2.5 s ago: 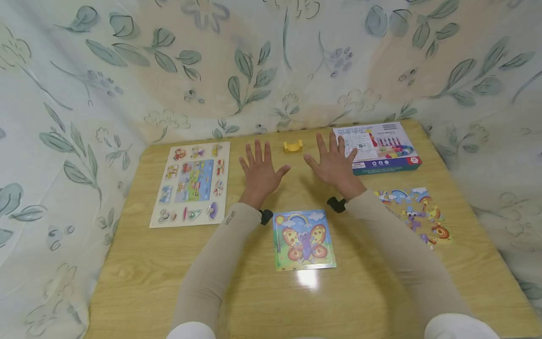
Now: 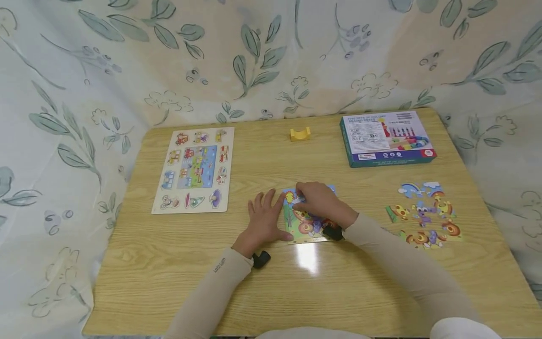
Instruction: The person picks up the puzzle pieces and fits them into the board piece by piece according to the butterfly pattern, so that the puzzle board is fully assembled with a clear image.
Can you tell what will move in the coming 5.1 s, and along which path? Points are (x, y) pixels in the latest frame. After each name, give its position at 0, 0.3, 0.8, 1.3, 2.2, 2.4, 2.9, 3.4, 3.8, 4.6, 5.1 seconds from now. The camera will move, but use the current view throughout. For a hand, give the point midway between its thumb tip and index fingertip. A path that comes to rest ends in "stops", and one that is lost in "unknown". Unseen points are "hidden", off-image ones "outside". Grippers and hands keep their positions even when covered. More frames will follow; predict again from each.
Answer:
rainbow puzzle piece: (410, 189) (410, 189) (410, 189) (409, 189) (310, 194) stops
yellow wing and tree puzzle piece: (398, 213) (398, 213) (398, 213) (398, 213) (398, 213) (398, 213) (398, 213) (398, 213) (398, 213) (389, 207) (321, 204)
right hand: (299, 203) (298, 201) (339, 181) (417, 188) (325, 189) (313, 190) (311, 190) (312, 192) (348, 191) (394, 209) (330, 204)

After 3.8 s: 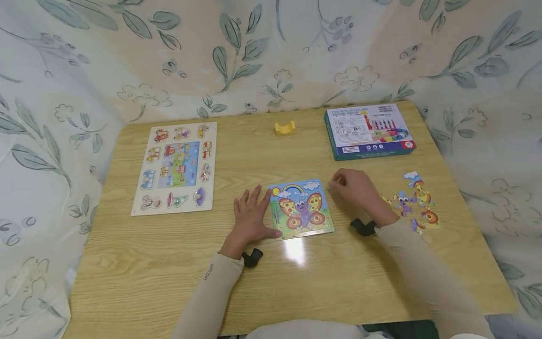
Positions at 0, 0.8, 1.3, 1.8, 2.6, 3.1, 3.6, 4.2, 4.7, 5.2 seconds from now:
cloud puzzle piece: (412, 177) (412, 177) (412, 177) (412, 177) (412, 177) (410, 176) (408, 176) (320, 179) (311, 185) (310, 185)
yellow wing and tree puzzle piece: (387, 201) (374, 199) (308, 198) (281, 206) stops
right hand: (334, 184) (377, 201) (316, 198) (289, 208) (297, 199) (403, 172) (413, 177) (328, 178) (315, 183) (317, 182)

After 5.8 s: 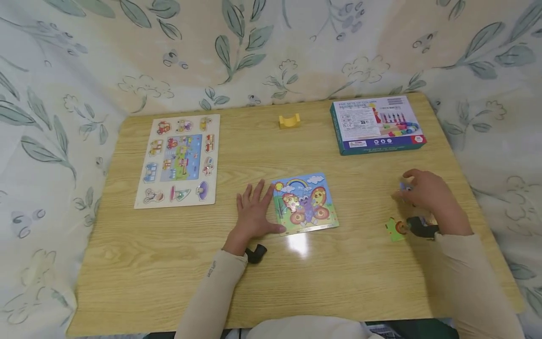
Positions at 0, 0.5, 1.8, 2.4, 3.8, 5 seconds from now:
butterfly face puzzle piece: (406, 187) (405, 192) (306, 200) stops
yellow spotted wing puzzle piece: (430, 194) (430, 194) (430, 194) (430, 194) (430, 194) (406, 193)
right hand: (400, 185) (406, 193) (311, 192) (307, 193) (310, 193) (414, 191)

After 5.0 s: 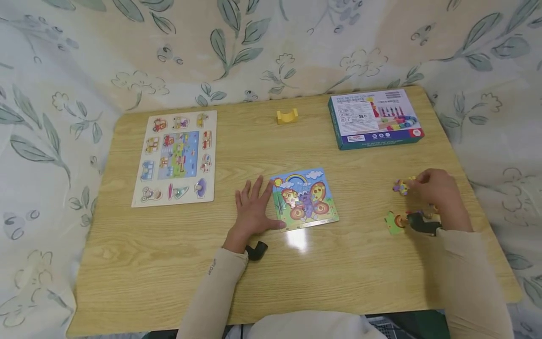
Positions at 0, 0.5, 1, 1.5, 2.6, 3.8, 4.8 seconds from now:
yellow spotted wing puzzle piece: (405, 186) (320, 192) stops
green grass and wing puzzle piece: (395, 222) (395, 222) (395, 222) (395, 222) (395, 222) (387, 217) (329, 203)
right hand: (413, 185) (332, 187) (328, 184) (324, 184) (325, 185) (389, 220) (339, 199)

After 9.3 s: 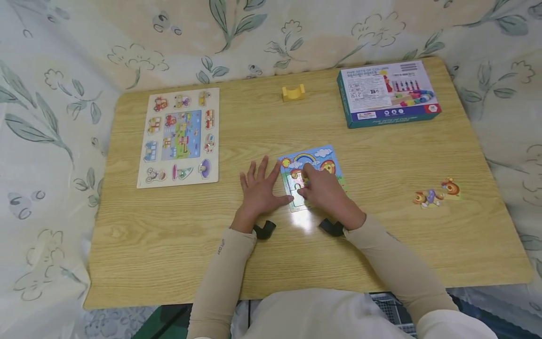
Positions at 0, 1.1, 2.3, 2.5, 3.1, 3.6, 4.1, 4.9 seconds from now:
purple butterfly body puzzle piece: (428, 198) (428, 198) (404, 190) (368, 183) (314, 190) stops
right hand: (303, 186) (299, 187) (411, 194) (380, 184) (326, 188) (326, 189) (420, 171) unknown

